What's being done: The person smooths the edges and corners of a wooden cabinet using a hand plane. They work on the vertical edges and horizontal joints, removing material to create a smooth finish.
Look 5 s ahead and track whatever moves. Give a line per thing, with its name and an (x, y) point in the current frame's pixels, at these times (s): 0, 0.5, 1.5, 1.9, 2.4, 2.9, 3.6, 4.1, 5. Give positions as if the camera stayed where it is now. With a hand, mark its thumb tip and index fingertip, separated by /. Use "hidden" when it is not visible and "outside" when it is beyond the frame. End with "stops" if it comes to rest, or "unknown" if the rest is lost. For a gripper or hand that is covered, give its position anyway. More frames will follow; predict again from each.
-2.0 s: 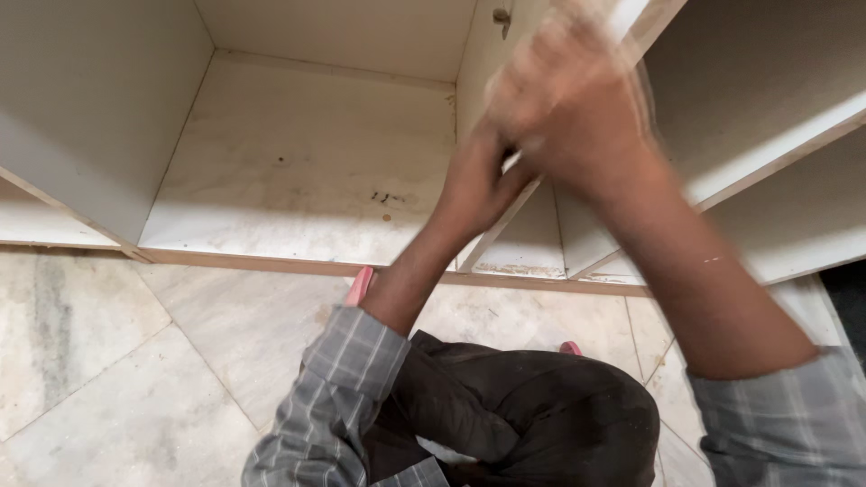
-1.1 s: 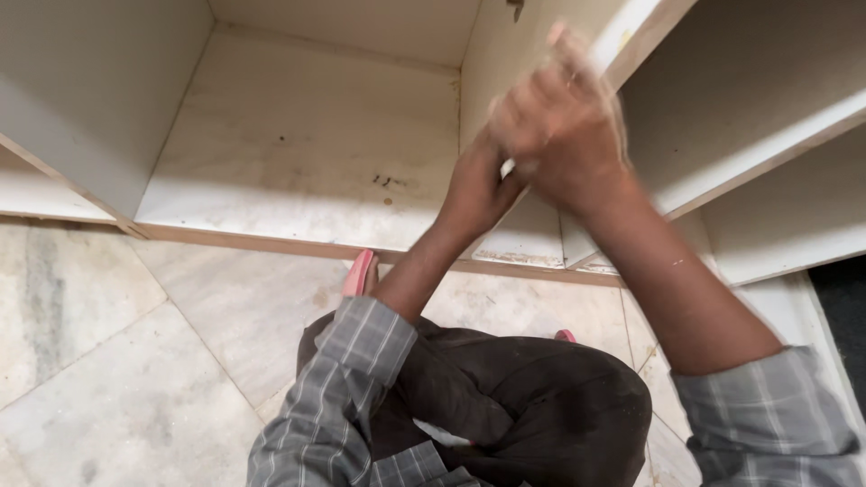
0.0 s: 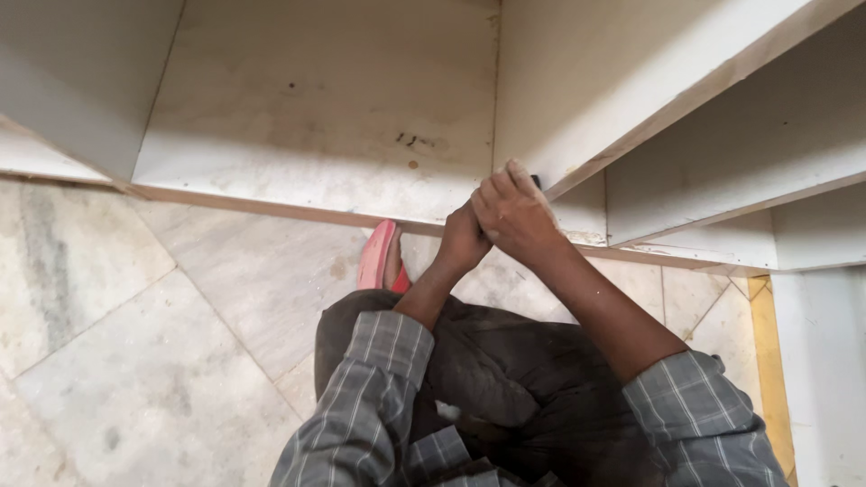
small black and red hand plane: (511, 203) hidden hidden (513, 201) (510, 209) (522, 207) (544, 204) (566, 180) (622, 117)
left hand: (495, 217)/(492, 198) (500, 229)/(491, 217) (499, 226)/(493, 220) (524, 216)/(512, 194) (521, 224)/(511, 197) (505, 231)/(496, 220) (557, 224)/(535, 194) (512, 245)/(509, 235) (639, 160)/(610, 88)
right hand: (485, 204)/(485, 187) (498, 219)/(499, 210) (505, 222)/(510, 213) (519, 206)/(516, 189) (517, 200)/(515, 185) (499, 221)/(496, 209) (581, 209)/(569, 181) (515, 237)/(517, 226) (642, 110)/(632, 82)

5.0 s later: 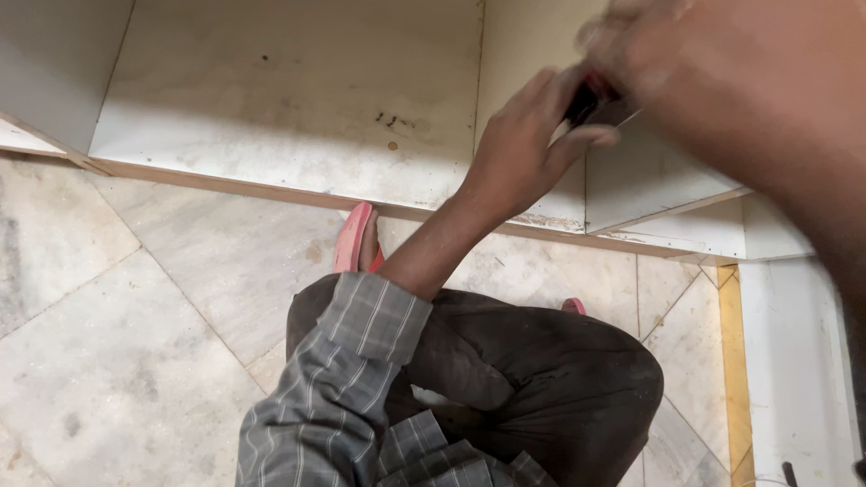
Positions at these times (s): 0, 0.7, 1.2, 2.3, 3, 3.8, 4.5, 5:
small black and red hand plane: (595, 92) (529, 164) (559, 145) (681, 16) (487, 234) (499, 216) (517, 188) (498, 226)
left hand: (613, 140)/(585, 62) (545, 189)/(531, 152) (583, 171)/(559, 114) (697, 81)/outside (497, 230)/(494, 198) (505, 225)/(497, 189) (533, 202)/(518, 180) (513, 237)/(499, 215)
right hand: (616, 85)/(606, 54) (555, 163)/(545, 146) (599, 141)/(582, 99) (723, 51)/(716, 31) (494, 227)/(493, 204) (525, 212)/(516, 184) (534, 181)/(538, 168) (514, 225)/(508, 205)

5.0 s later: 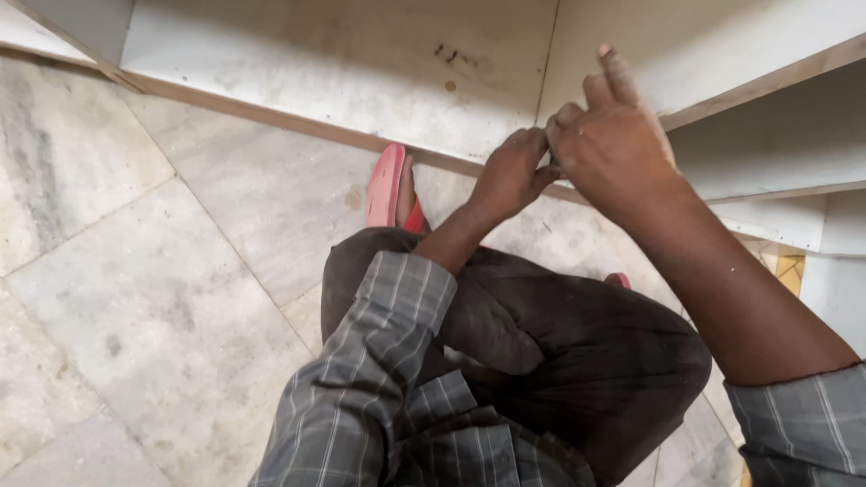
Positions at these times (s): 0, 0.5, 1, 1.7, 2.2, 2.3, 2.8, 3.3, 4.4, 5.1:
small black and red hand plane: (549, 157) (556, 177) (563, 198) (563, 248) (550, 257) (551, 260) (527, 258) (623, 290) (594, 280) (602, 277)
left hand: (561, 172)/(549, 147) (520, 173)/(520, 160) (536, 183)/(553, 169) (651, 87)/(641, 86) (643, 129)/(644, 67) (630, 152)/(636, 95) (548, 238)/(528, 239) (657, 245)/(649, 226) (622, 233)/(610, 217) (623, 230)/(613, 221)
right hand: (572, 154)/(567, 132) (527, 163)/(530, 148) (566, 221)/(584, 195) (601, 239)/(557, 235) (589, 246)/(539, 244) (587, 246)/(537, 242) (540, 268)/(532, 251) outside outside (816, 193)/(832, 168)

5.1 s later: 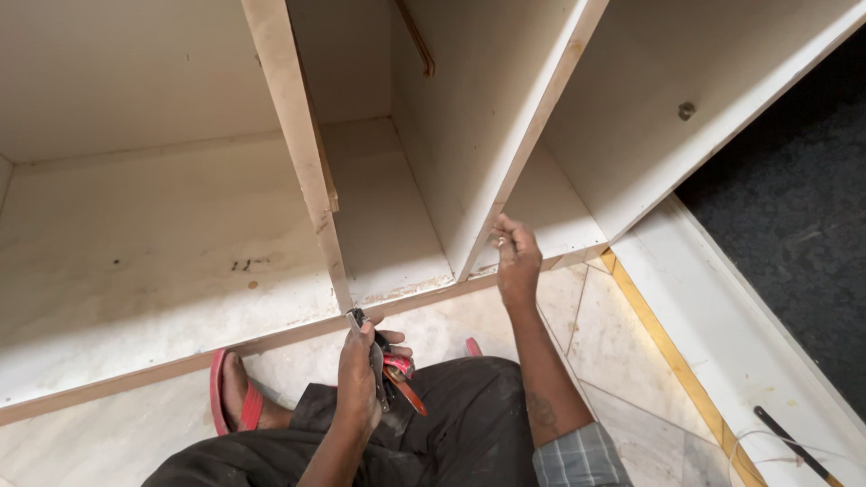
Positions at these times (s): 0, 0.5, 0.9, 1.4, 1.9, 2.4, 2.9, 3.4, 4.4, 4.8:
small black and red hand plane: (383, 361) (390, 359) (352, 338) (347, 290) (335, 256) (286, 185) (278, 185) (287, 161) (270, 99) outside
left hand: (362, 324)/(381, 318) (363, 325)/(391, 310) (316, 305)/(352, 290) (310, 231)/(358, 244) (340, 282)/(322, 242) (289, 218)/(267, 170) (274, 219)/(264, 165) (294, 232)/(278, 200) (273, 183)/(269, 154) (281, 120)/(265, 84)
right hand: (503, 236)/(498, 219) (462, 288)/(458, 281) (425, 334)/(421, 332) (369, 323)/(352, 307) (356, 291)/(366, 269) (347, 185)/(331, 160) (216, 241)/(226, 203) (195, 237)/(209, 205) (189, 161)/(192, 156) (171, 69)/(173, 70)

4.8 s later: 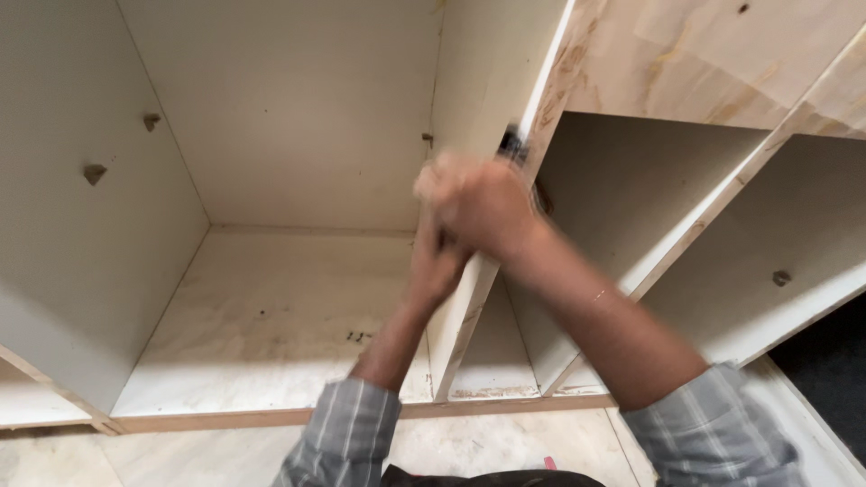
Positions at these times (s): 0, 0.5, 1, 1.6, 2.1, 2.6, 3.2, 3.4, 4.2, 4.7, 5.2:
small black and red hand plane: (506, 156) (476, 273) (507, 180) (560, 75) (530, 146) (486, 321) (452, 343) (452, 343) (447, 327) (539, 210) (497, 201)
left hand: (479, 232)/(470, 205) (461, 325)/(461, 299) (481, 254)/(472, 221) (504, 192)/(492, 159) (494, 233)/(484, 198) (474, 370)/(471, 347) (456, 356)/(454, 346) (457, 355)/(455, 348) (474, 336)/(480, 324) (529, 242)/(503, 182) (533, 214)/(505, 185)
right hand: (440, 193)/(441, 194) (421, 299)/(422, 296) (437, 214)/(443, 218) (459, 128)/(481, 138) (440, 179)/(459, 183) (445, 345)/(439, 336) (538, 246)/(539, 233) (536, 247)/(540, 238) (481, 359)/(457, 329) (577, 211)/(557, 179) (467, 142)/(500, 146)

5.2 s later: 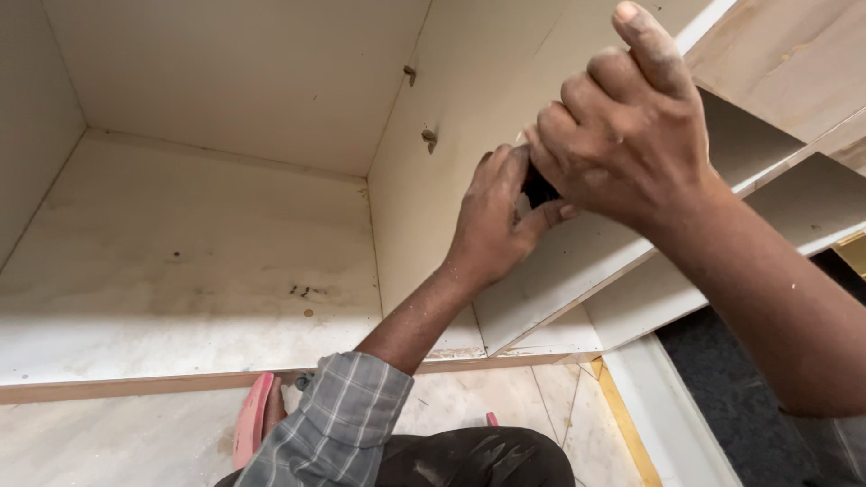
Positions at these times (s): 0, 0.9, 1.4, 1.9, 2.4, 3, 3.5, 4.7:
small black and red hand plane: (544, 183) (508, 216) (454, 273) (586, 146) (461, 266) (461, 290) (569, 128) (500, 271)
left hand: (575, 205)/(545, 161) (527, 230)/(515, 175) (458, 295)/(446, 255) (592, 182)/(572, 126) (478, 274)/(472, 243) (446, 335)/(435, 296) (595, 155)/(563, 111) (507, 287)/(493, 250)
right hand: (544, 101)/(581, 117) (491, 158)/(518, 147) (436, 257)/(439, 235) (548, 129)/(581, 130) (455, 237)/(462, 209) (429, 304)/(430, 282) (559, 79)/(591, 68) (515, 247)/(525, 244)

